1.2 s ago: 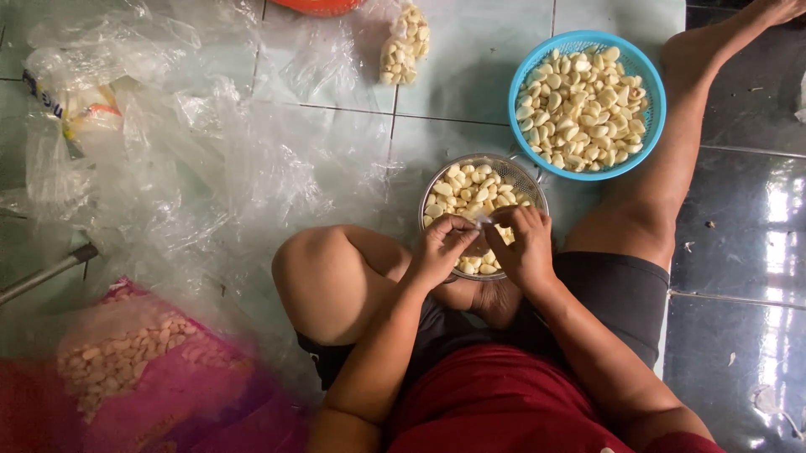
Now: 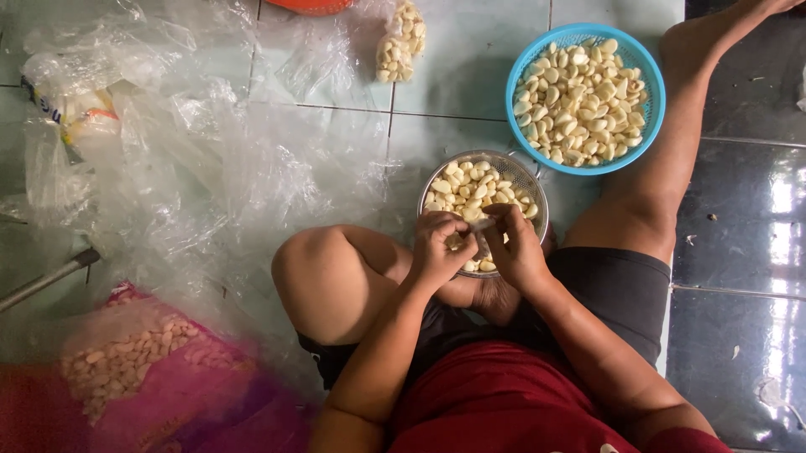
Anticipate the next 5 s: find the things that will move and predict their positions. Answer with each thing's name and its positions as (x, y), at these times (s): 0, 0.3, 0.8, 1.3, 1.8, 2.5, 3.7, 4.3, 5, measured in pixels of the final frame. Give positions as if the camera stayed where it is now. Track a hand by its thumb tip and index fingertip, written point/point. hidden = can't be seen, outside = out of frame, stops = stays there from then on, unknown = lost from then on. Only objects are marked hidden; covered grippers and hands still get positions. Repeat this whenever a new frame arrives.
clear plastic bag of peeled garlic: (480, 237) (476, 246) (477, 247) (479, 235) (495, 242) (516, 253) (631, 197) (597, 172) (584, 161)
left hand: (474, 234)/(469, 235) (480, 252)/(475, 249) (475, 251)/(471, 256) (480, 236)/(460, 216) (490, 240)/(480, 243) (502, 254)/(494, 225) (426, 182)/(429, 179) (438, 188)/(422, 176) (434, 257)/(413, 259)
right hand: (489, 223)/(489, 210) (486, 235)/(480, 219) (485, 233)/(484, 222) (498, 223)/(503, 220) (504, 211)/(495, 217) (486, 290)/(489, 239) (601, 207)/(618, 164) (547, 183)/(574, 140) (520, 182)/(543, 153)

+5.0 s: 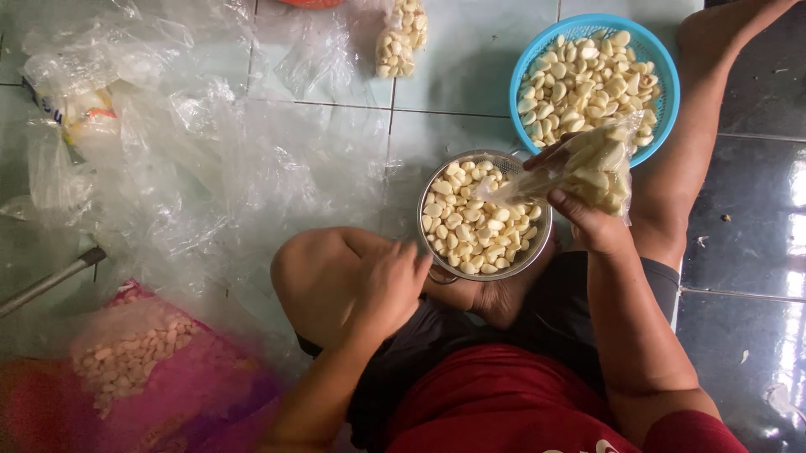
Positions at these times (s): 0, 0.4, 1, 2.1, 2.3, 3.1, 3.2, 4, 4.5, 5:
clear plastic bag of peeled garlic: (589, 170) (577, 170) (576, 181) (596, 172) (575, 171) (568, 180) (576, 173) (577, 168) (579, 177) (581, 171)
left hand: (434, 261)/(414, 261) (406, 309)/(396, 309) (411, 212)/(404, 212) (434, 175)/(428, 158) (435, 177)/(428, 158) (437, 183)/(426, 168) (437, 184)/(427, 169) (439, 182)/(427, 172) (442, 183)/(425, 180) (440, 186)/(429, 182)
right hand: (522, 191)/(546, 160) (530, 195)/(538, 159) (520, 209)/(535, 164) (551, 198)/(568, 139) (527, 190)/(545, 129) (526, 197)/(543, 147) (535, 196)/(556, 135) (557, 178)/(583, 114) (568, 165)/(594, 129) (570, 162)/(572, 141)

